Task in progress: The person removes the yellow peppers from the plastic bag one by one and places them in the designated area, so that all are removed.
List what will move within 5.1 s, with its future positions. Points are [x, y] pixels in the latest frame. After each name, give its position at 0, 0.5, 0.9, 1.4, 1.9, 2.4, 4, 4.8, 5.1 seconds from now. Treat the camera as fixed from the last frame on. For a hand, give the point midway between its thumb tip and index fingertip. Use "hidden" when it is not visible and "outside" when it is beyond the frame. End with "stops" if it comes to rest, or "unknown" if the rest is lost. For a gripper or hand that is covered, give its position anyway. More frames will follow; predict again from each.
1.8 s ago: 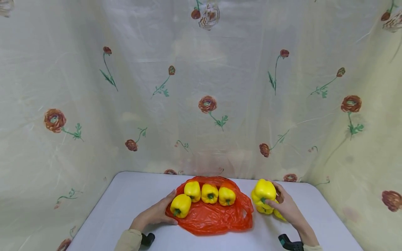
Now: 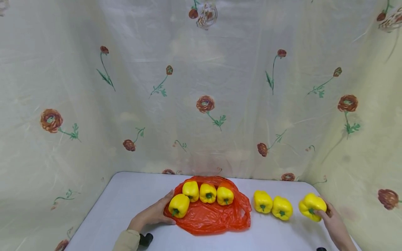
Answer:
yellow bell pepper: hidden [309, 212] [305, 216] [303, 218] stops

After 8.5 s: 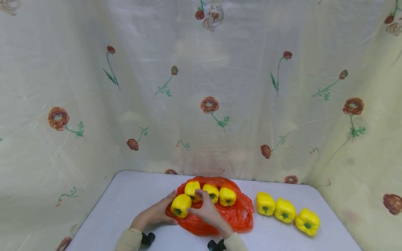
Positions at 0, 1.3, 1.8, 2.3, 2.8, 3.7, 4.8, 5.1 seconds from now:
yellow bell pepper: [181, 206] [181, 206] [182, 207] [183, 208] [187, 208] [198, 207] [216, 209] [224, 210]
right hand: [196, 194] [191, 199] [190, 201] [192, 200] [195, 200] [205, 199] [221, 200] [228, 201]

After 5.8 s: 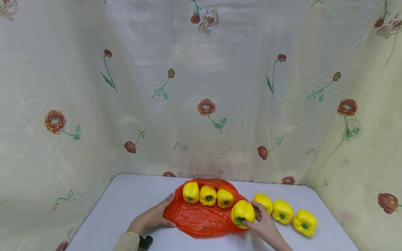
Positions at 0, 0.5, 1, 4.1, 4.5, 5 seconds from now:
yellow bell pepper: [243, 214] [263, 216] [289, 214] [327, 236] stops
right hand: [246, 205] [266, 206] [289, 205] [328, 226] [332, 225] unknown

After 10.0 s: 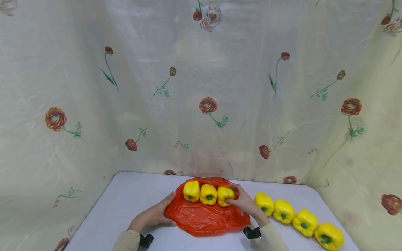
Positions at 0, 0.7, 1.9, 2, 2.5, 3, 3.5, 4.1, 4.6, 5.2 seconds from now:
yellow bell pepper: [225, 197] [224, 198] [221, 204] [221, 204] [221, 206] [220, 207] [220, 208] [220, 207] [221, 205] [222, 203]
right hand: [230, 188] [230, 190] [225, 195] [225, 195] [224, 197] [223, 198] [223, 199] [223, 198] [223, 196] [224, 194]

